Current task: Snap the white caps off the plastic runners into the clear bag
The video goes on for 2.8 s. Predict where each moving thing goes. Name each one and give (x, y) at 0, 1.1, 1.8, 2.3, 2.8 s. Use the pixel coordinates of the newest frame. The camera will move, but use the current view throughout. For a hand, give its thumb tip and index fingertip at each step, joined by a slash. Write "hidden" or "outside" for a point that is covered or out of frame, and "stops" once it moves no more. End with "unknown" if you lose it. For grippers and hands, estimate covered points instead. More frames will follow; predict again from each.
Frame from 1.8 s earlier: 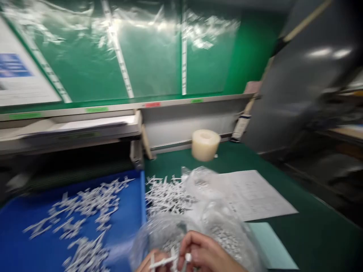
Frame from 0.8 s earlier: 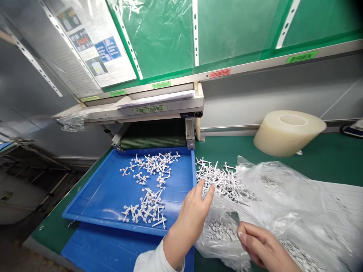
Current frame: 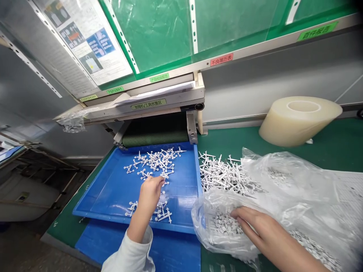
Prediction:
white plastic runner: hidden outside (238, 271) (226, 246) (223, 235)
left hand: (163, 181)/(165, 182) (238, 268)/(250, 268) (240, 268)/(246, 267) (227, 247)/(232, 253) (226, 238)/(230, 242)
right hand: (239, 218)/(230, 224) (251, 243)/(250, 259) (239, 243)/(251, 265) (244, 234)/(238, 243) (234, 245)/(242, 267)

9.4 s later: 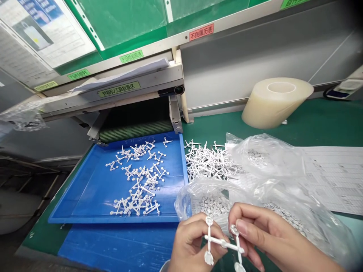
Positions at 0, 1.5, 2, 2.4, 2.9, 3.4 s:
white plastic runner: (223, 243) (216, 226) (217, 230) (222, 236) (215, 221) (225, 244)
left hand: (229, 245)/(233, 247) (219, 227)/(222, 232) (215, 226)/(219, 227) (213, 230)/(219, 227) (212, 225)/(219, 224) (228, 238)/(235, 239)

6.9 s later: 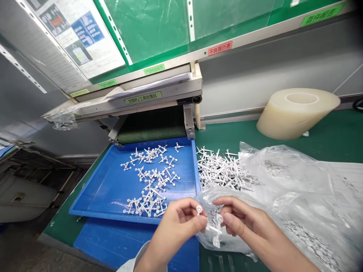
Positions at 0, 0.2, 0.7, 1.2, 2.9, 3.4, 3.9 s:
white plastic runner: (211, 227) (235, 235) (235, 246) (234, 245) (232, 241) (233, 231) (244, 249)
left hand: (209, 218)/(204, 218) (209, 209)/(222, 218) (243, 250)/(248, 251) (241, 247)/(243, 255) (235, 242)/(240, 243) (240, 236)/(238, 243) (236, 239)/(242, 236)
right hand: (222, 212)/(216, 215) (236, 211)/(238, 228) (249, 222)/(247, 241) (244, 218)/(247, 241) unknown

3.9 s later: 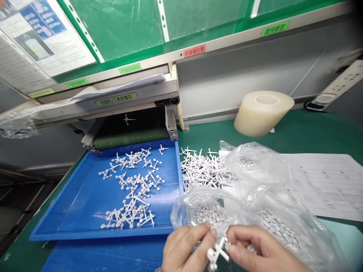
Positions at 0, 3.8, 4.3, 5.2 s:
white plastic runner: (218, 250) (213, 246) (215, 238) (214, 229)
left hand: (211, 242)/(216, 237) (243, 260)/(223, 244) (239, 258)/(227, 243) (220, 229)/(226, 229)

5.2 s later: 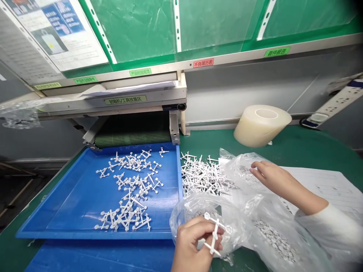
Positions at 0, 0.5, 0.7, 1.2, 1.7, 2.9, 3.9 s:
white plastic runner: (215, 236) (226, 254) (225, 263) (220, 248) (213, 237) hidden hidden
small white cap: hidden (244, 266) outside (239, 265) (228, 244) (242, 232) (229, 235)
left hand: (221, 236)/(227, 237) (229, 256)/(241, 261) (219, 256)/(237, 263) (234, 261)/(237, 271) (223, 242)/(224, 255) (247, 230)/(245, 222) (231, 227)/(223, 233)
right hand: (246, 166)/(252, 170) (229, 230)/(237, 245) (230, 245)/(240, 256) (232, 240)/(230, 246) (225, 241)/(224, 250) (240, 231)/(239, 238) (236, 234)/(232, 246)

